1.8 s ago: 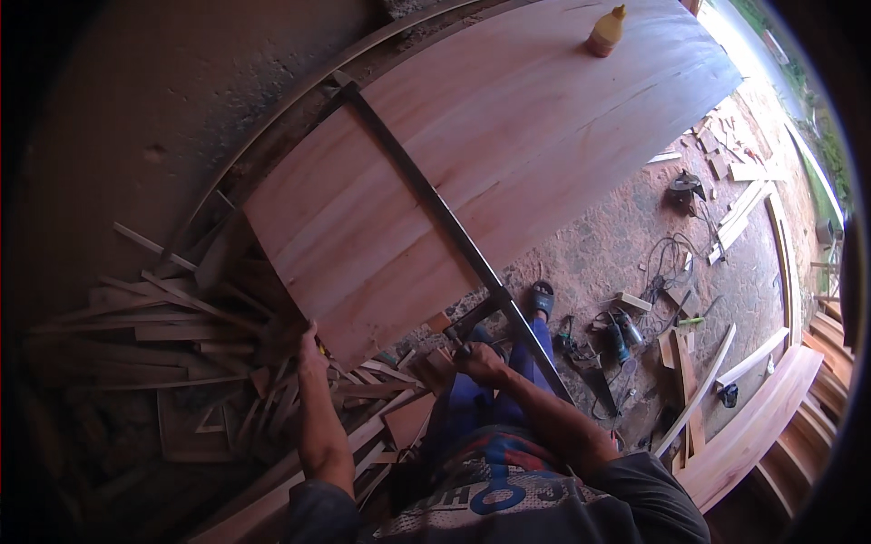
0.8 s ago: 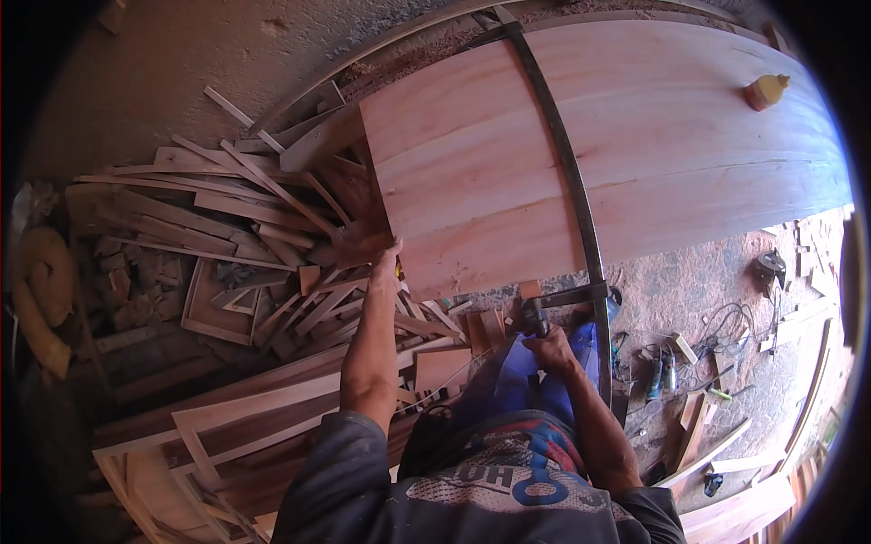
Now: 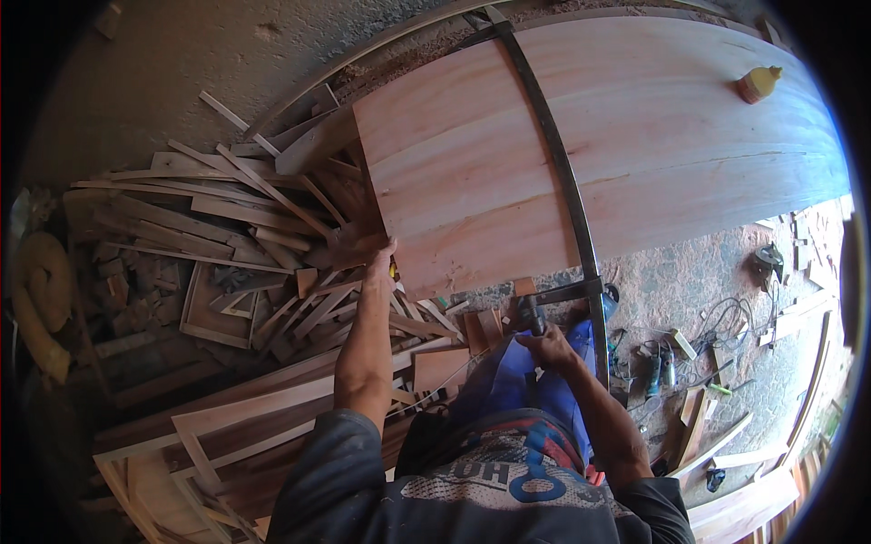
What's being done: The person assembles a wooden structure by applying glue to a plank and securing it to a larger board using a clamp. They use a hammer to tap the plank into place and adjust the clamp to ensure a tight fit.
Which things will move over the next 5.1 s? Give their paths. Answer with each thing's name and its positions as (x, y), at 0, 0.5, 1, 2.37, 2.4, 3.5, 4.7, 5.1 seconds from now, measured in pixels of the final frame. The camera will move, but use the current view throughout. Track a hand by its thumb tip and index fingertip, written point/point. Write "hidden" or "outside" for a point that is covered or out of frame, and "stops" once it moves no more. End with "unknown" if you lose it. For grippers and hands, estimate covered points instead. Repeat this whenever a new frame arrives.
long metal bar clamp: (578, 218) (581, 218) (579, 217) (562, 214) (558, 207) (579, 206) (591, 204) (576, 203)
right hand: (521, 337)/(524, 332) (523, 333)/(527, 327) (523, 338)/(532, 327) (509, 340)/(511, 345) (506, 345)/(507, 351) (526, 352)/(528, 351) (532, 332)/(547, 321) (507, 301)/(519, 300)

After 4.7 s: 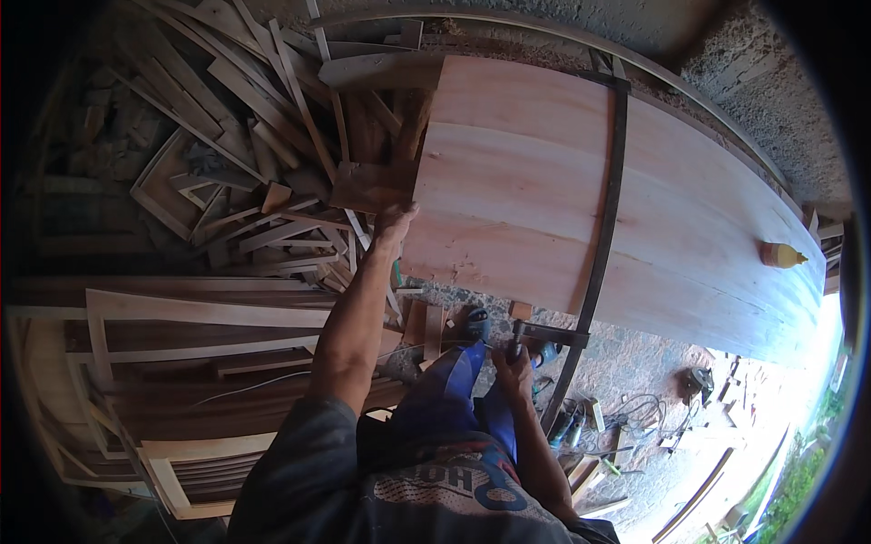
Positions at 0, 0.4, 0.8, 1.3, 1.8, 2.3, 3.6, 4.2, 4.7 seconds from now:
long metal bar clamp: (599, 265) (600, 262) (600, 262) (600, 262) (600, 262) (600, 262) (580, 262) (591, 274) (597, 274)
left hand: (418, 203)/(417, 202) (422, 205)/(421, 206) (417, 197)/(416, 186) (414, 196)/(410, 184) (412, 208)/(412, 210) (409, 202)/(409, 205) (512, 381)/(497, 381) (519, 389)/(521, 390) (524, 379)/(522, 380)
right hand: (496, 352)/(511, 347) (502, 318)/(510, 321) (397, 197)/(396, 161) (394, 199)/(388, 161) (486, 249)/(510, 223) (487, 271)/(487, 260) (464, 363)/(468, 353) (477, 374)/(487, 367) (490, 375)/(507, 365)

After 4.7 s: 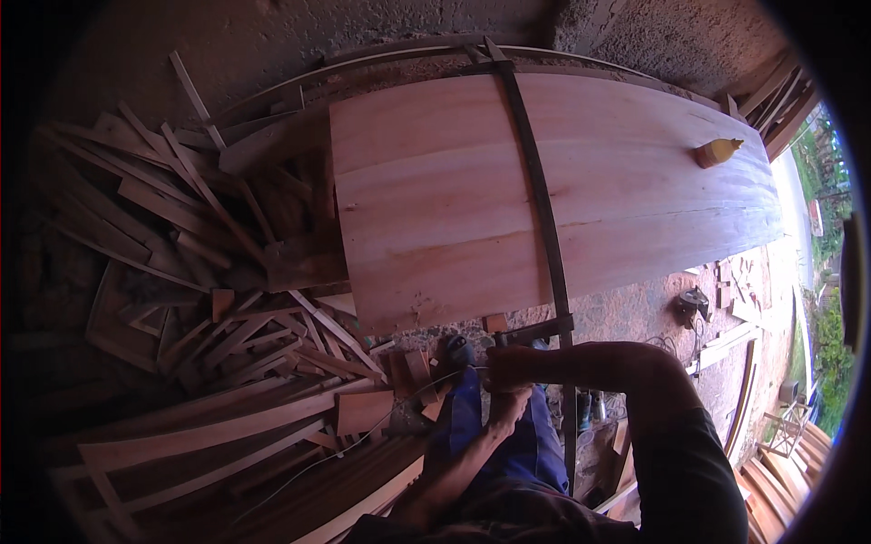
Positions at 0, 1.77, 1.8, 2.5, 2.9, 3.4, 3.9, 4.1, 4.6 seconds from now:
small yellow glue bottle cap: hidden hidden hidden hidden hidden hidden (515, 366) (517, 358) (523, 336)
left hand: (528, 385)/(526, 387) (527, 384)/(526, 391) (528, 384)/(526, 392) (533, 380)/(532, 389) (533, 384)/(532, 395) (490, 395)/(490, 395) (532, 337)/(537, 342) (550, 337)/(557, 339) (508, 302)/(533, 311)
right hand: (493, 396)/(505, 379) (491, 403)/(503, 383) (492, 402)/(504, 382) (500, 400)/(506, 384) (483, 395)/(498, 379) (489, 386)/(475, 370) (532, 403)/(545, 373) (537, 386)/(558, 357) (523, 353)/(534, 328)

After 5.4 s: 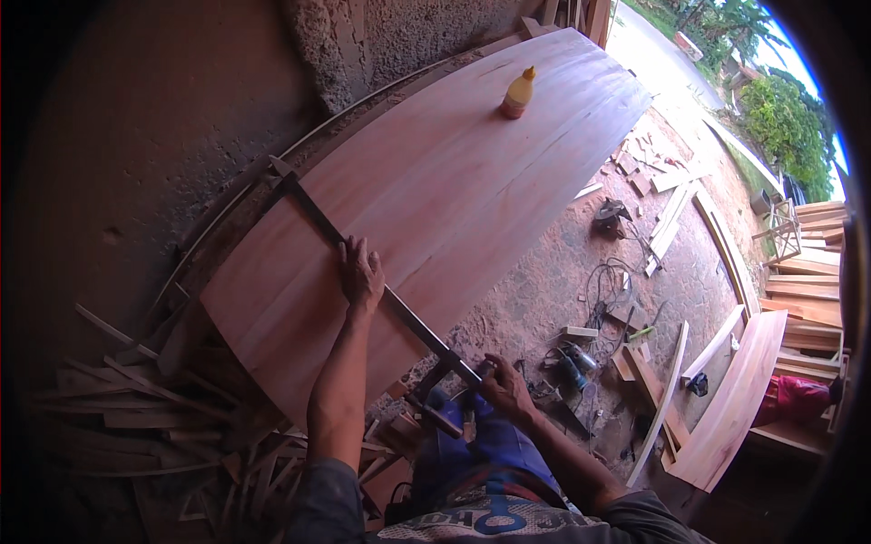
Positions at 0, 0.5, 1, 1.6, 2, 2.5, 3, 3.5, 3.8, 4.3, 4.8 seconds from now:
right hand: (489, 375)/(490, 356) (554, 202)/(552, 177) (548, 186)/(540, 165) (538, 196)/(538, 184) (554, 106)/(553, 97) (542, 75)/(535, 65) (541, 78)/(541, 75) (528, 120)/(561, 112) (488, 222)/(498, 197) (478, 306)/(489, 282) (471, 305)/(480, 274)

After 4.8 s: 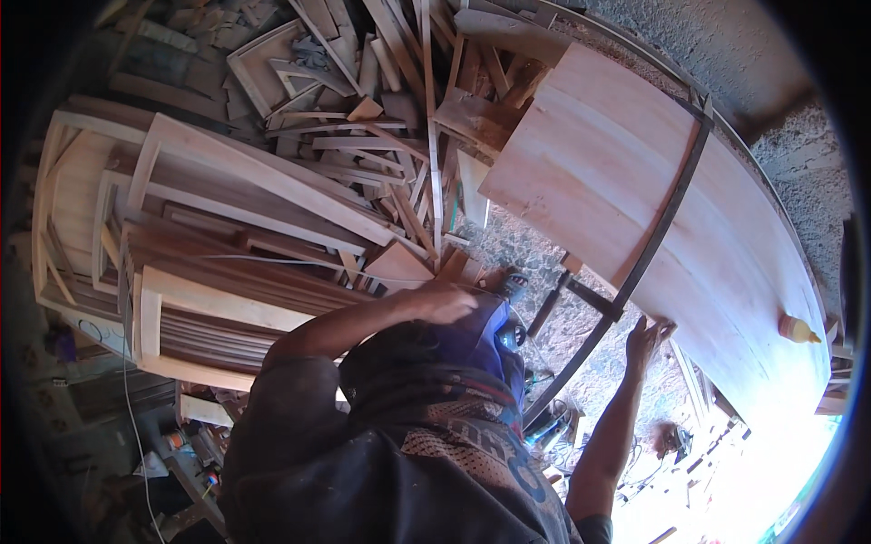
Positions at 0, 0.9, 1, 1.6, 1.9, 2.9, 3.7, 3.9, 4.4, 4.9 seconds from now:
narrow wooden strip: (412, 222) (412, 222) (412, 222) (412, 222) (409, 213) (540, 203) (593, 514) outside (507, 537) outside
left hand: (467, 313)/(472, 307) (413, 286)/(413, 291) (427, 284)/(426, 288) (440, 251)/(436, 250) (437, 248)/(437, 244) (500, 305)/(526, 288) (546, 370)/(571, 355) (546, 359)/(572, 347) (559, 364)/(570, 349) (497, 431)/(512, 422)
right hand: (644, 316)/(668, 319) (651, 342)/(673, 320) (654, 347)/(678, 325) (690, 345)/(690, 353) (676, 333)/(675, 341) (609, 338)/(626, 324) (534, 484)/(544, 488) (498, 523)/(500, 524) (475, 511)/(473, 505) (509, 537)/(512, 534)

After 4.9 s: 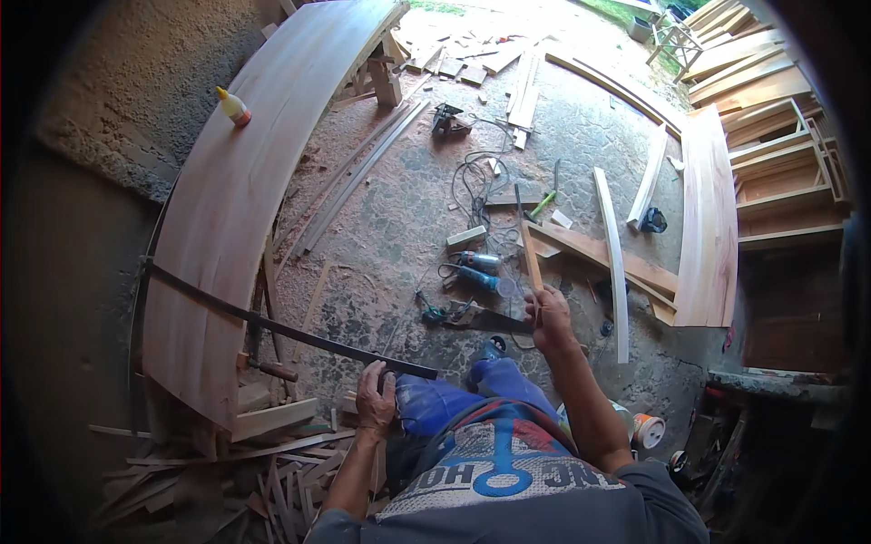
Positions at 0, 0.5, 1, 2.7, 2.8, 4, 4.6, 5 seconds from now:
narrow wooden strip: (531, 258) (521, 228) (365, 153) (184, 359) (184, 361) (183, 365) (183, 372) (183, 372)
left hand: (392, 379)/(383, 365) (450, 349)/(448, 343) (332, 265)/(331, 262) (224, 367)/(215, 379) (225, 370)/(215, 381) (233, 380)/(224, 394) (263, 276)/(253, 293) (457, 190)/(468, 195)
right hand: (536, 290)/(537, 285) (540, 290)/(543, 268) (464, 210)/(453, 179) (236, 232)/(216, 227) (236, 232)/(217, 227) (236, 230)/(219, 229) (230, 235)/(214, 232) (223, 257)/(207, 254)

